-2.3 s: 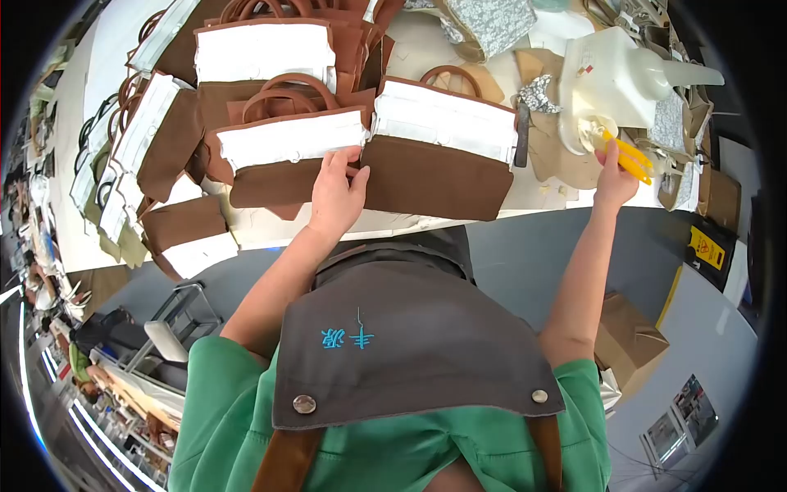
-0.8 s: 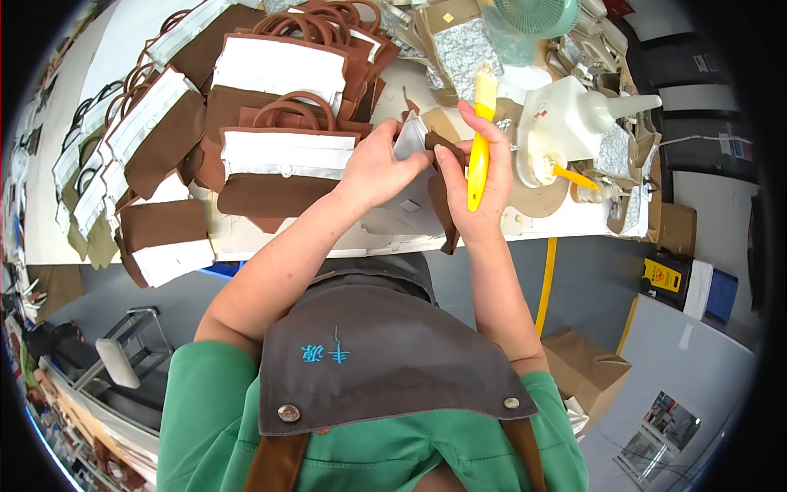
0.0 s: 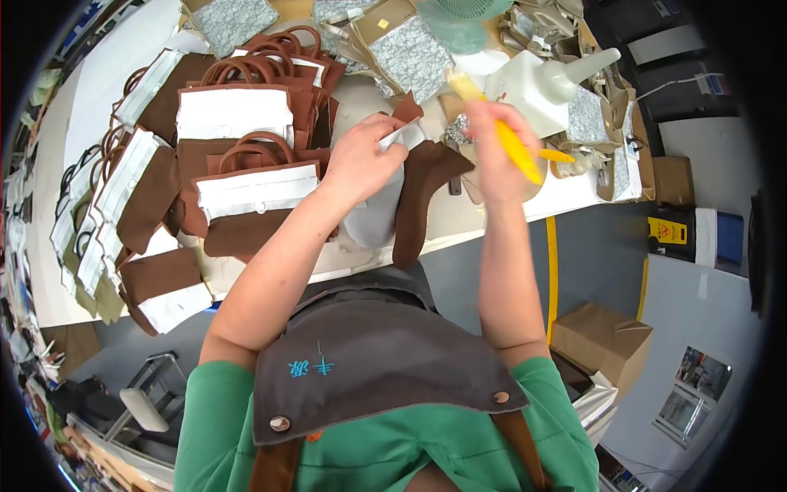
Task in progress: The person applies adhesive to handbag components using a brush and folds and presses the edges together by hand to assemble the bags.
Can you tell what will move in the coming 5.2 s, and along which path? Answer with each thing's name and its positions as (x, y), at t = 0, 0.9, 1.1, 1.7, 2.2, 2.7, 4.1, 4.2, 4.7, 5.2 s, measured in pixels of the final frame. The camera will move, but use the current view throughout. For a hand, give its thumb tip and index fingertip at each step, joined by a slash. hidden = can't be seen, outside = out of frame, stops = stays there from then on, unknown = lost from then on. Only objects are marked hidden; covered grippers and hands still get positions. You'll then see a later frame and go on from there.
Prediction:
yellow glue brush: (498, 127) (507, 121) (501, 131) (478, 155) (416, 142) (386, 161) (456, 204) (458, 205) (468, 197) (462, 169)
brown handbag panel with white strip: (403, 184) (257, 67) (165, 87) (160, 106) stops
brown handbag panel with white strip: (256, 207) (256, 207) (256, 207) (280, 217) (292, 218) (338, 277) (382, 201) (382, 201) (380, 194) (377, 194)
left hand: (399, 146)/(404, 133) (143, 95)/(153, 87) (112, 135)/(115, 133) (248, 208)/(231, 192) (246, 205)/(245, 201) (292, 257)/(287, 252) (369, 211)/(378, 182) (371, 232)/(378, 200) (431, 220)/(437, 189) (416, 166)/(422, 169)
right hand: (469, 109)/(474, 107) (509, 85)/(496, 123) (503, 94)/(491, 130) (464, 118)/(460, 152) (379, 160)/(399, 131) (365, 194)/(370, 158) (436, 214)/(449, 198) (437, 215)/(450, 200) (436, 207)/(460, 185) (438, 179)/(454, 158)

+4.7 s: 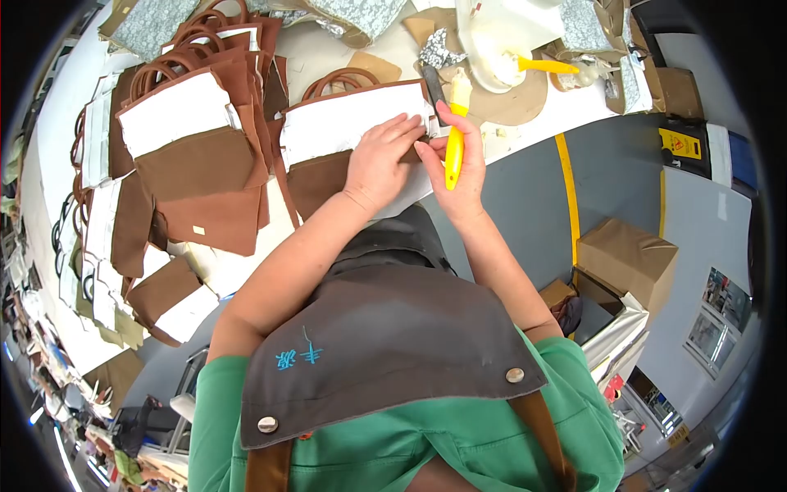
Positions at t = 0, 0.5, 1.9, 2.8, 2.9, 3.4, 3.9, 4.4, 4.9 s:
yellow glue brush: (456, 129) (444, 97) (404, 148) (362, 73) (376, 57) (410, 67) (402, 57) (491, 79) (503, 48)
brown handbag panel with white strip: (354, 145) (354, 145) (337, 152) (308, 133) (302, 138) (325, 161) (326, 163) (343, 147) (304, 156)
left hand: (419, 162)/(419, 126) (385, 105)/(395, 106) (288, 183)/(282, 178) (327, 96)/(309, 88) (322, 86)/(298, 72) (362, 103)/(341, 98) (369, 124)/(346, 99) (362, 104)/(363, 88) (301, 101)/(305, 91)
right hand: (420, 148)/(443, 117) (417, 113)/(431, 86) (373, 170)/(382, 145) (336, 105)/(330, 69) (335, 99)/(342, 47) (377, 97)/(387, 52) (363, 96)/(374, 47) (463, 45)/(459, 68) (475, 20)/(471, 51)

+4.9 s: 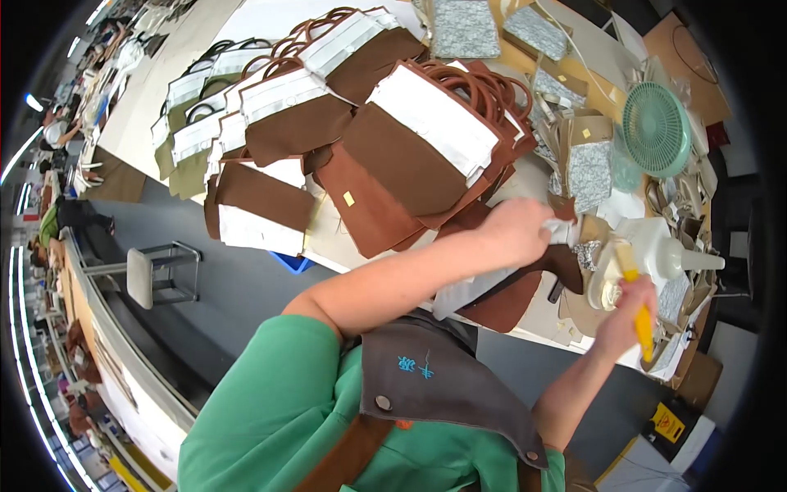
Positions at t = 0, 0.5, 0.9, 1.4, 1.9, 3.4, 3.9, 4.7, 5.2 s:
yellow glue brush: (637, 301) (627, 292) (616, 286) (605, 319) (610, 329) (552, 282) (567, 310) (544, 305) (569, 297)
brown handbag panel with white strip: (523, 264) (271, 146) (269, 164) stops
brown handbag panel with white strip: (498, 289) (498, 289) (498, 289) (493, 273) (502, 296) (480, 274) (480, 273) (479, 274) (478, 267)
left hand: (544, 234)/(545, 228) (224, 130)/(235, 123) (325, 171)/(332, 153) (459, 255)/(436, 248) (532, 285)/(517, 294) (524, 257)/(523, 267) (517, 243)/(516, 253) (520, 248)/(521, 250) (523, 288)/(518, 289)
right hand: (639, 280)/(624, 290) (641, 271)/(619, 279) (621, 264)/(607, 269) (604, 298)/(598, 303) (610, 309)/(604, 313) (530, 282)/(552, 272) (562, 294)/(560, 298) (542, 287)/(537, 293) (561, 286)/(564, 280)

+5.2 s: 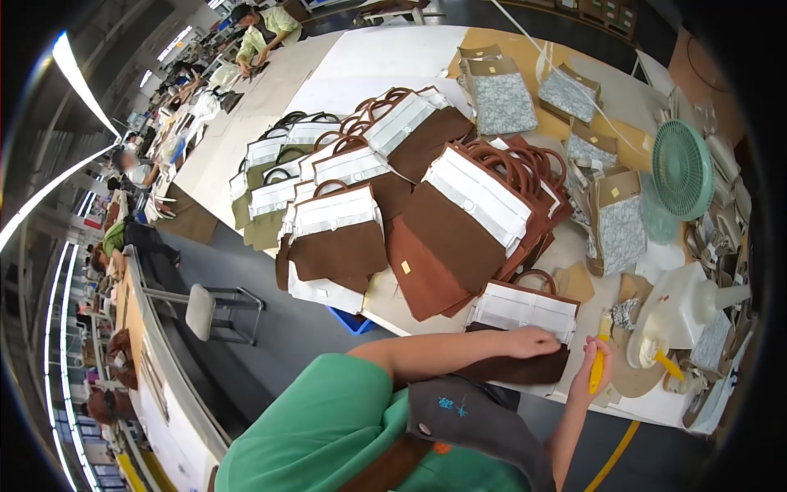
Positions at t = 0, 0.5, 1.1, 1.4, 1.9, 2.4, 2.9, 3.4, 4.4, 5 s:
yellow glue brush: (600, 354) (533, 346) (516, 328) (554, 318) (602, 321) (616, 318) (617, 310) (626, 339) (648, 319) (666, 382)
brown handbag panel with white strip: (520, 332) (516, 338) (532, 331) (529, 327) (534, 328) (548, 333) (542, 332) (548, 343) (361, 190) (350, 196)
left hand: (557, 349)/(555, 350) (476, 344)/(465, 342) (516, 325)/(506, 339) (519, 313)/(514, 302) (549, 300)/(555, 288) (567, 320)/(576, 306) (577, 316)/(587, 297) (584, 322)/(597, 308) (324, 199)/(320, 184) (401, 264)/(401, 249)
right hand: (593, 344)/(596, 338) (510, 354)/(532, 335) (487, 345)/(513, 319) (533, 325)/(550, 305) (573, 324)/(600, 309) (590, 320)/(617, 302) (599, 309)/(619, 293) (621, 319)/(613, 330) (644, 313)/(650, 290) (665, 366)/(665, 364)

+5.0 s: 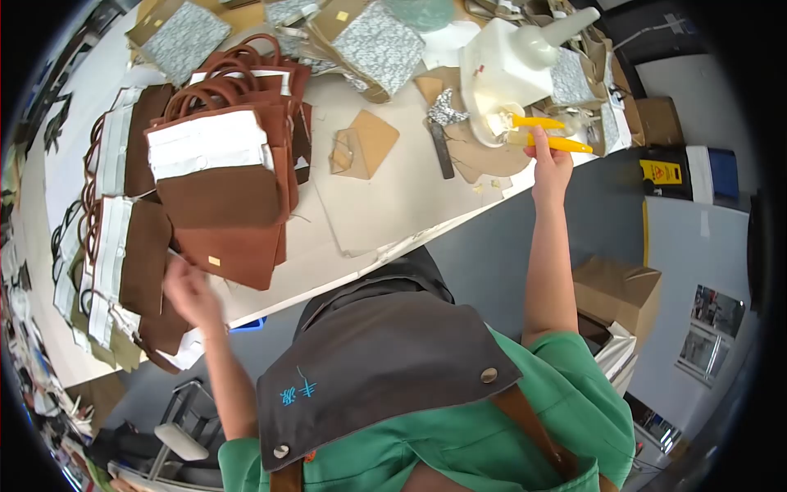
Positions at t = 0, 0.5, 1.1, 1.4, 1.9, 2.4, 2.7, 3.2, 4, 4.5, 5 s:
yellow glue brush: (550, 143) (532, 121) (532, 127) (527, 126) (532, 142) (546, 145) (565, 160) (490, 176) (497, 243) (465, 202) (451, 200)
brown handbag panel with white strip: (214, 169) (214, 169) (214, 169) (214, 169) (223, 168) (237, 182) (239, 190) (241, 202) (345, 291) (376, 219) (378, 209)
left hand: (200, 273)/(186, 263) (323, 249)/(322, 229) (309, 250)/(305, 230) (190, 176)/(149, 170) (193, 156)/(150, 147) (202, 172)/(158, 172) (199, 175)/(163, 182) (197, 196)/(197, 183) (312, 277)/(320, 264) (325, 207)/(316, 177) (386, 266)/(373, 218)
right hand: (535, 129)/(534, 127) (510, 115)/(513, 115) (525, 122)/(525, 120) (520, 128)/(521, 124) (528, 135)/(527, 126) (540, 140)/(539, 129) (559, 157)/(556, 146) (476, 170)/(479, 155) (480, 232)/(491, 215) (442, 215)/(459, 194) (432, 216)/(444, 192)

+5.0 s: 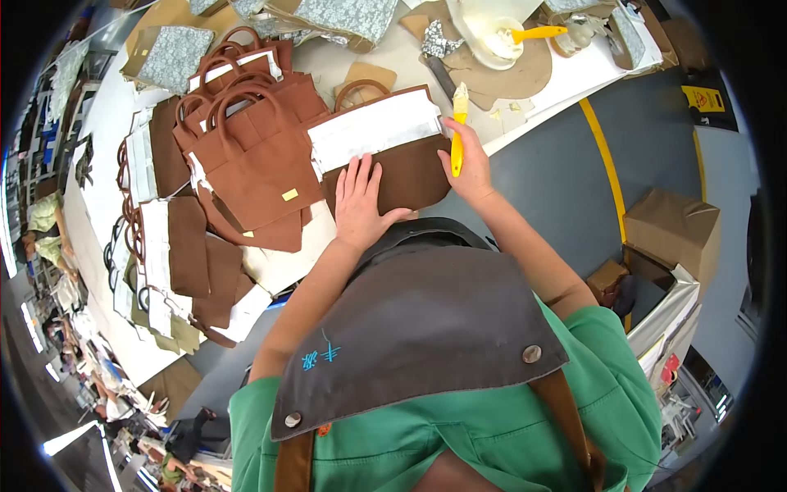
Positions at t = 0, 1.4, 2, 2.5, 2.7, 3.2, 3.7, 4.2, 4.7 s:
yellow glue brush: (459, 129) (472, 118) (475, 115) (363, 150) (332, 156) (387, 78) (455, 55) (389, 63) (315, 50)
brown handbag panel with white strip: (385, 153) (380, 151) (367, 160) (370, 158) (366, 154) (358, 156) (391, 139) (342, 172) (197, 297)
left hand: (406, 210)/(383, 162) (390, 107)/(398, 111) (396, 133)/(403, 135) (332, 184)/(327, 186) (338, 169)/(339, 169) (352, 115)/(342, 107) (374, 102)/(370, 84) (321, 136)/(319, 130) (188, 329)/(183, 323)
right hand: (444, 150)/(448, 122) (443, 118)/(450, 121) (451, 111)/(453, 109) (359, 195)/(351, 157) (344, 196)/(322, 166) (364, 112)/(361, 75) (423, 52)/(429, 64) (369, 60)/(385, 74) (296, 37)/(316, 52)

